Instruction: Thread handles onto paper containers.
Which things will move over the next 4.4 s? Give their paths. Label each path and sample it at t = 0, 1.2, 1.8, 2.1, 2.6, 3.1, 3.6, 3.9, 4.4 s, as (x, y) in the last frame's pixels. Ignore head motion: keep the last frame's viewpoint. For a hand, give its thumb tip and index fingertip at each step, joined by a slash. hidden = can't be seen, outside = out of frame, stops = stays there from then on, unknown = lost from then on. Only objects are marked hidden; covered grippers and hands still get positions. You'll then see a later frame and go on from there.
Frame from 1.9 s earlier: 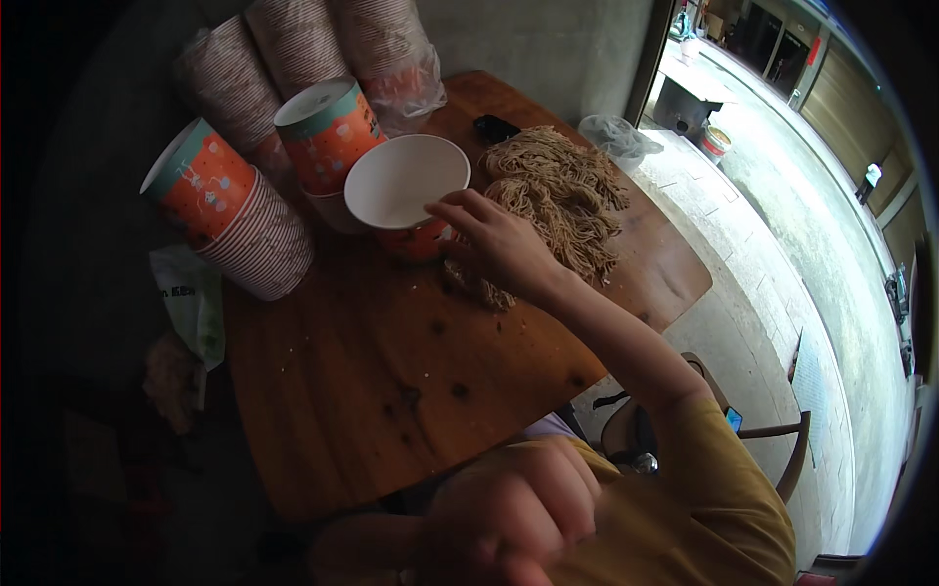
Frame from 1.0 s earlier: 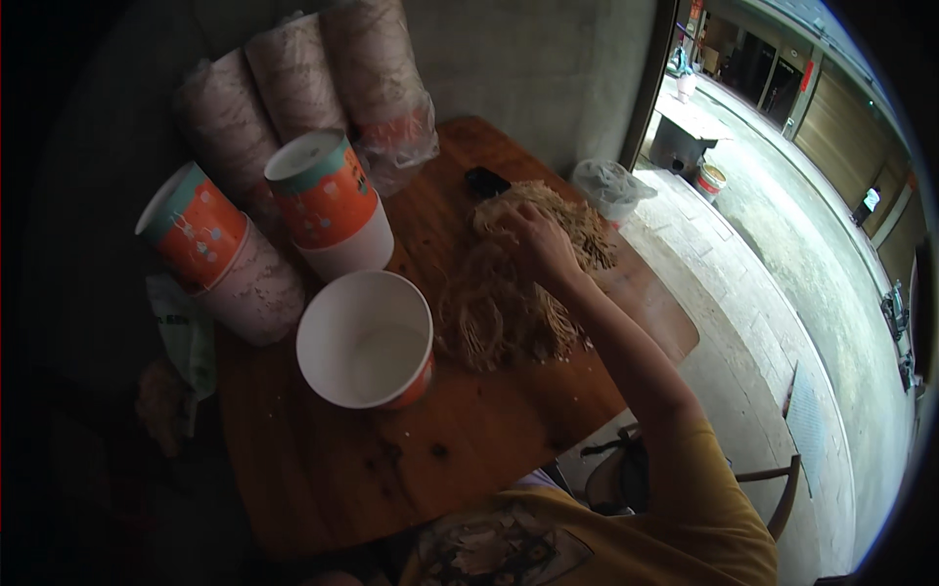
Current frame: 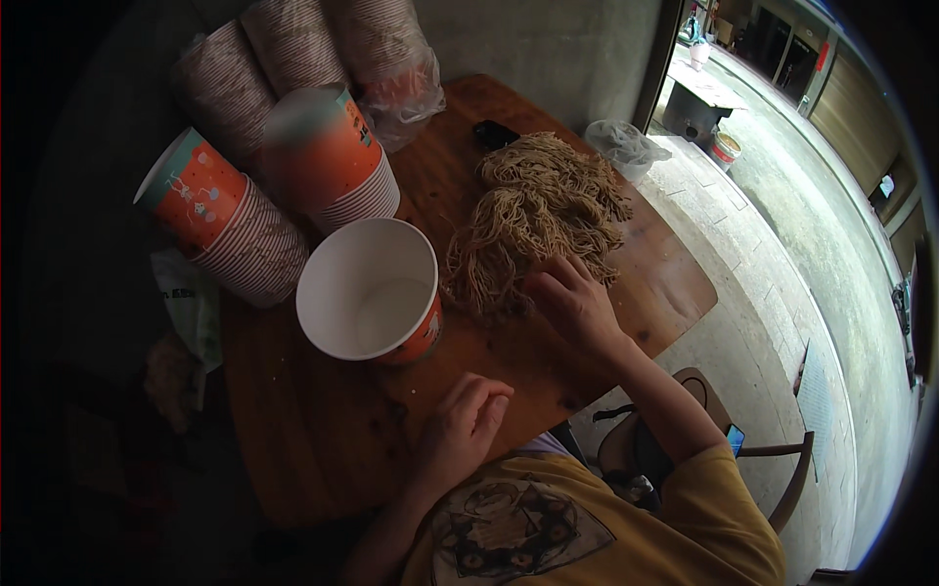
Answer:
single tan twine handle: hidden hidden (522, 377) (525, 359) (520, 351) (512, 356) (507, 360) (519, 367) (521, 369)
left hand: (505, 401)/(506, 393) (485, 298)/(477, 297) (442, 434)/(440, 431) (391, 367)/(392, 336) (444, 405)/(444, 363) (440, 410)/(431, 402) (430, 401)/(435, 403) (441, 407)/(443, 442) (435, 403)/(445, 447)
right hand: (538, 299)/(530, 288) (539, 293)/(537, 286) (496, 454)/(492, 443) (482, 418)/(479, 413) (463, 400)/(462, 399) (458, 408)/(460, 413) (459, 412)/(459, 419) (463, 434)/(463, 426) (465, 436)/(459, 424)

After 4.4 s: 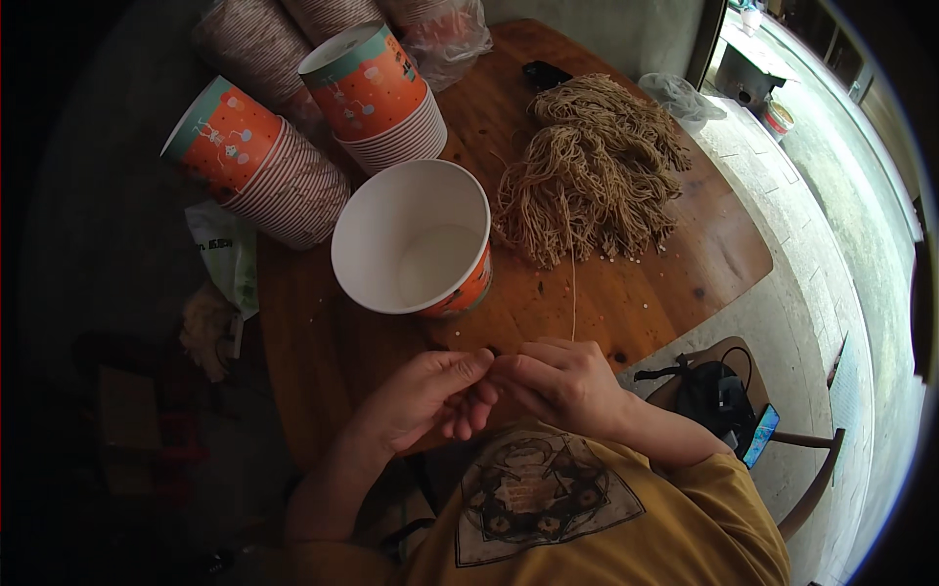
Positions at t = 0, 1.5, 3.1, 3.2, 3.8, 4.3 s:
orange paper bucket with white interior: (414, 239) (444, 254) (455, 245) (454, 243) (455, 253) (455, 253)
single tan twine handle: (574, 315) hidden (526, 290) (525, 290) (522, 247) (527, 290)
left hand: (480, 346)/(487, 396) (457, 307)/(467, 257) (501, 281)/(499, 273) (500, 276)/(499, 268) (535, 285)/(534, 280) (522, 266)/(530, 268)
right hand: (509, 385)/(504, 372) (519, 299)/(527, 297) (557, 287)/(560, 269) (553, 285)/(555, 269) (526, 268)/(515, 268) (548, 298)/(539, 278)

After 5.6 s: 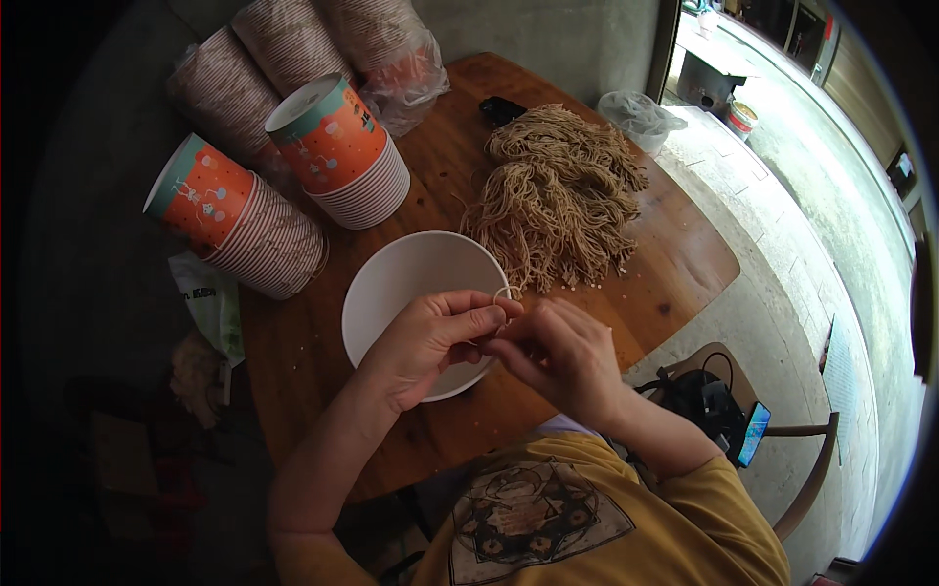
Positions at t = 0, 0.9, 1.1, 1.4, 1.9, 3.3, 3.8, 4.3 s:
single tan twine handle: (505, 293) (498, 335) (496, 334) (490, 330) (497, 332) stops
left hand: (497, 307)/(514, 309) (496, 341)/(492, 311) (493, 339)/(489, 306) (491, 338)/(498, 291) (491, 337)/(492, 323) (490, 332)/(493, 335) (490, 324)/(497, 338) (490, 318)/(495, 337)
right hand: (497, 349)/(517, 336) (531, 323)/(531, 307) (517, 338)/(518, 321) (504, 340)/(512, 327) (506, 345)/(514, 329) (508, 339)/(519, 328) (525, 344)/(505, 320) (518, 338)/(511, 320)

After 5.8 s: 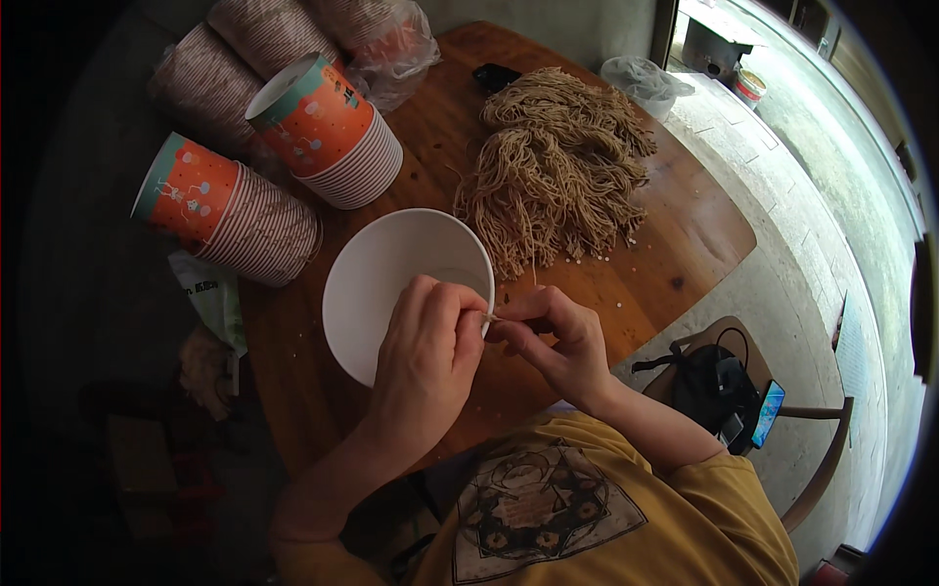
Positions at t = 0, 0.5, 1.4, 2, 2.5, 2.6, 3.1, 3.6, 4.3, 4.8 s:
orange paper bucket with white interior: (403, 286) (403, 286) (403, 286) (403, 286) (403, 286) (403, 286) (399, 289) (401, 273) (410, 248) (400, 276)
single tan twine handle: (493, 316) (492, 317) (482, 323) (483, 313) (487, 318) (524, 286) (513, 263) (497, 231) (486, 241) (453, 262)
left hand: (473, 318)/(472, 305) (473, 312)/(475, 310) (473, 318)/(471, 306) (474, 308)/(477, 304) (468, 301)/(469, 298) (463, 304)/(464, 299) (437, 373)/(433, 340) (369, 362)/(387, 347) (417, 353)/(423, 338) (355, 383)/(361, 335)
right hand: (500, 330)/(503, 317) (498, 333)/(500, 322) (487, 337)/(490, 317) (488, 329)/(492, 317) (497, 334)/(499, 328) (496, 338)/(499, 334) (494, 346)/(495, 324) (412, 360)/(399, 337) (360, 348)/(354, 330) (296, 375)/(294, 364)

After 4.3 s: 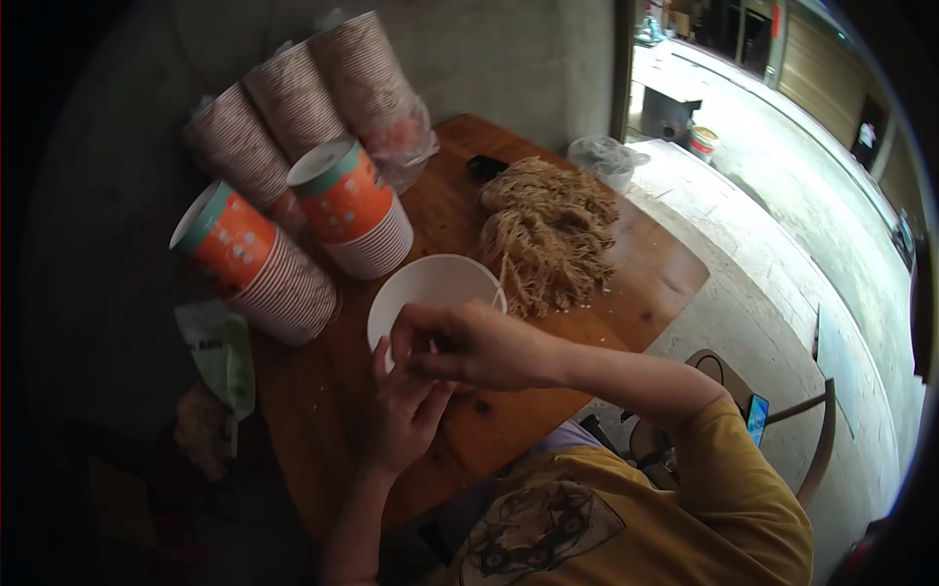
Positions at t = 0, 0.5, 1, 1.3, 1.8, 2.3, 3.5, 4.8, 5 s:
orange paper bucket with white interior: (437, 300) (425, 327) (432, 383) (425, 371) (438, 367) (438, 367) (443, 360) (442, 330) (451, 327)
single tan twine handle: (500, 287) (470, 311) (436, 318) (419, 322) (450, 317) (493, 330) (451, 326) (430, 280) (436, 279)
left hand: (444, 386)/(447, 375) (388, 417)/(391, 377) (372, 399)/(388, 373) (359, 380)/(378, 372) (377, 367)/(383, 325) (561, 387)/(571, 386) (447, 403)/(439, 385) (468, 364)/(465, 354) (490, 368)/(484, 357)
right hand: (411, 367)/(405, 354) (352, 393)/(346, 388) (397, 281)/(375, 280) (574, 214)/(538, 208) (620, 240)/(558, 252) (579, 334)/(545, 332) (520, 357)/(510, 366) (495, 354)/(477, 359) (505, 364)/(487, 369)

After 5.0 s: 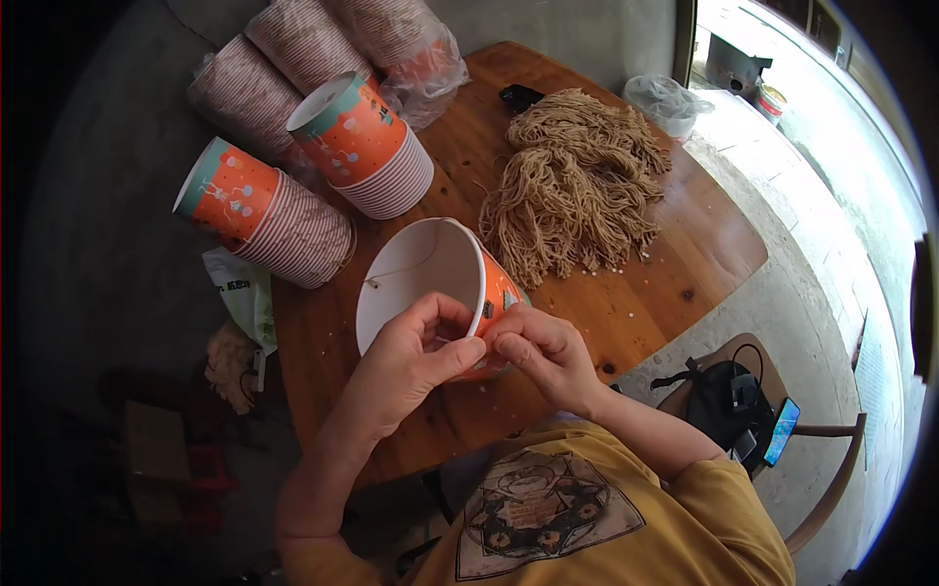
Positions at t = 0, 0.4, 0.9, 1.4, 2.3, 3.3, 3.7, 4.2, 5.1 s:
orange paper bucket with white interior: (439, 290) (453, 291) (453, 291) (453, 291) (450, 290) (450, 293) (457, 296) (447, 290) (447, 290)
single tan twine handle: (442, 226) (484, 223) (484, 225) (496, 226) (498, 235) (461, 214) (490, 232) (506, 231) (525, 242)
left hand: (480, 343)/(479, 325) (519, 351)/(536, 318) (522, 359)/(533, 323) (514, 381)/(514, 376) (494, 360)/(492, 325) (476, 349)/(484, 301) (513, 335)/(510, 329) (493, 296)/(495, 297) (522, 299)/(532, 297)
right hand: (502, 337)/(482, 338) (539, 330)/(537, 306) (546, 346)/(552, 324) (539, 381)/(550, 352) (542, 343)/(549, 343) (505, 332)/(511, 325) (530, 346)/(538, 338) (544, 303)/(543, 288) (543, 308)/(529, 295)

